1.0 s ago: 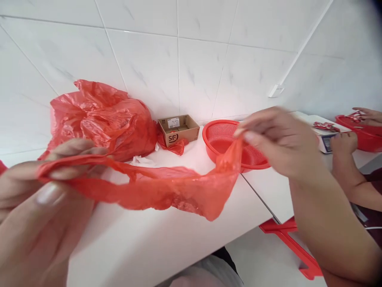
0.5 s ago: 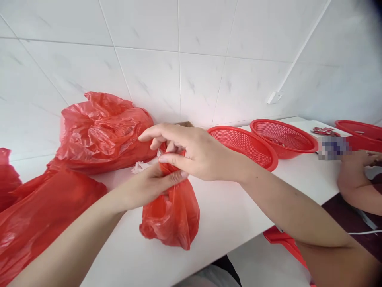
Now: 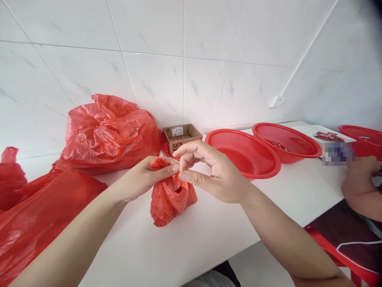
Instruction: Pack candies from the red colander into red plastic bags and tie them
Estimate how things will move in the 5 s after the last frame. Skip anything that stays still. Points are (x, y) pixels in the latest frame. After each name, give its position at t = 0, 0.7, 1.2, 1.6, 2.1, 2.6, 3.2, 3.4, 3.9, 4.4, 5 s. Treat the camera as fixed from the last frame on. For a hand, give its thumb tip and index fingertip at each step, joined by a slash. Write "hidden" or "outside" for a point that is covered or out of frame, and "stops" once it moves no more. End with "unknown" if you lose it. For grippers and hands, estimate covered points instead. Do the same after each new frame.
small red plastic bag: (172, 195) (178, 199) (174, 201) (182, 219) (186, 220) (184, 222) (188, 220) (188, 219) (183, 232) (187, 219) (187, 220)
left hand: (181, 166)/(182, 177) (164, 187)/(173, 172) (157, 210)/(162, 211) (164, 211)/(166, 219) (176, 211)/(180, 214) (183, 219)/(185, 229) (164, 225)/(161, 246) (160, 220)/(156, 245) (167, 197)/(171, 194) (192, 213)/(188, 211) (187, 197)/(183, 206)
right hand: (181, 167)/(177, 153) (184, 164)/(184, 171) (182, 174)/(180, 177) (194, 189)/(191, 191) (194, 195)/(190, 194) (193, 204)/(188, 205) (208, 171)/(212, 182) (196, 179)/(202, 181) (170, 204)/(174, 207) (186, 169)/(186, 177) (168, 168)/(166, 163)

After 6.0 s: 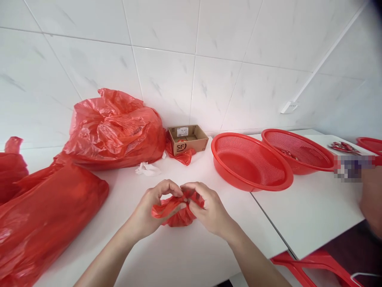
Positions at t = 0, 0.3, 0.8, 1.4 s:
small red plastic bag: (178, 210) (178, 216) (175, 217) (172, 232)
left hand: (183, 203)/(179, 200) (182, 203)/(174, 196) (178, 199)/(164, 196) (170, 200)/(172, 196)
right hand: (192, 201)/(183, 190) (186, 205)/(183, 197) (184, 207)/(184, 204) (178, 205)/(177, 205)

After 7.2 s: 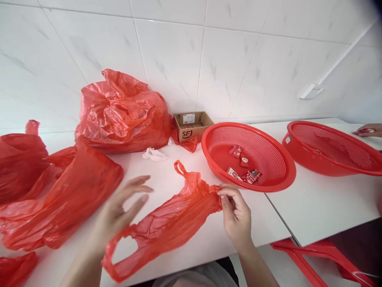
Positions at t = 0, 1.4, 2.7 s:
small red plastic bag: (173, 221) (172, 201) (188, 218)
white and red candy packet: (235, 174) (235, 174) (198, 191)
left hand: (148, 198)/(151, 195) (174, 185)/(187, 180) (173, 195)/(173, 190)
right hand: (224, 195)/(218, 195) (189, 231)/(176, 216) (199, 192)/(193, 180)

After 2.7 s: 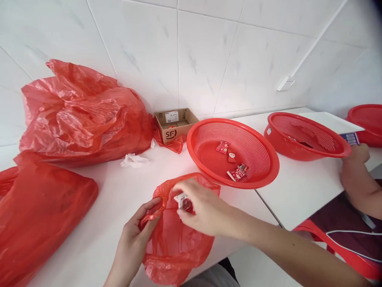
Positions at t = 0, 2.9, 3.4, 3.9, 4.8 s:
small red plastic bag: (178, 231) hidden hidden (160, 245) (160, 243)
red candy with round white label: (232, 157) (232, 159) (217, 155) (169, 224) (169, 224)
pink-red patterned candy packet: (223, 147) (223, 147) hidden hidden (186, 194)
right hand: (187, 202)/(179, 190) (221, 154)/(219, 149) (216, 152)/(213, 150) (201, 143)/(199, 144) (186, 181)/(179, 173)

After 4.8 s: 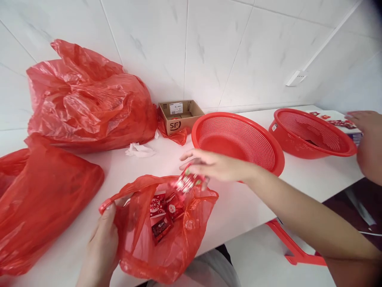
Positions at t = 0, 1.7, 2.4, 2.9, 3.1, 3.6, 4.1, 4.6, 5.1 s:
small red plastic bag: (164, 226) outside (142, 264) (161, 230) (163, 221) (169, 221) (168, 207) (170, 203) (171, 210)
left hand: (116, 198)/(132, 193) outside/(179, 189) (141, 187)/(162, 193) (166, 216)/(171, 223) (151, 200)/(157, 205) (148, 206)/(163, 190) (125, 224)/(140, 217) (156, 203)/(162, 188) (157, 212)/(163, 195)

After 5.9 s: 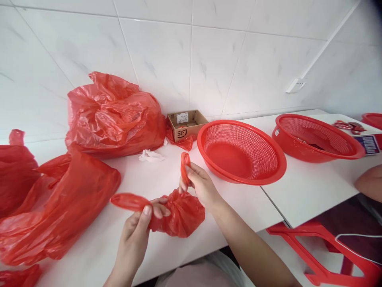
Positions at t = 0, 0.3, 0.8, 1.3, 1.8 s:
small red plastic bag: (180, 214) (188, 231) (191, 233) (183, 220) (175, 205)
left hand: (150, 207)/(159, 222) (181, 213)/(175, 223) (179, 200)/(184, 207) (173, 203)/(178, 201) (180, 211)/(179, 206)
right hand: (183, 169)/(185, 183) (164, 185)/(150, 184) (166, 197)/(158, 191) (203, 194)/(199, 192) (190, 202)/(180, 194)

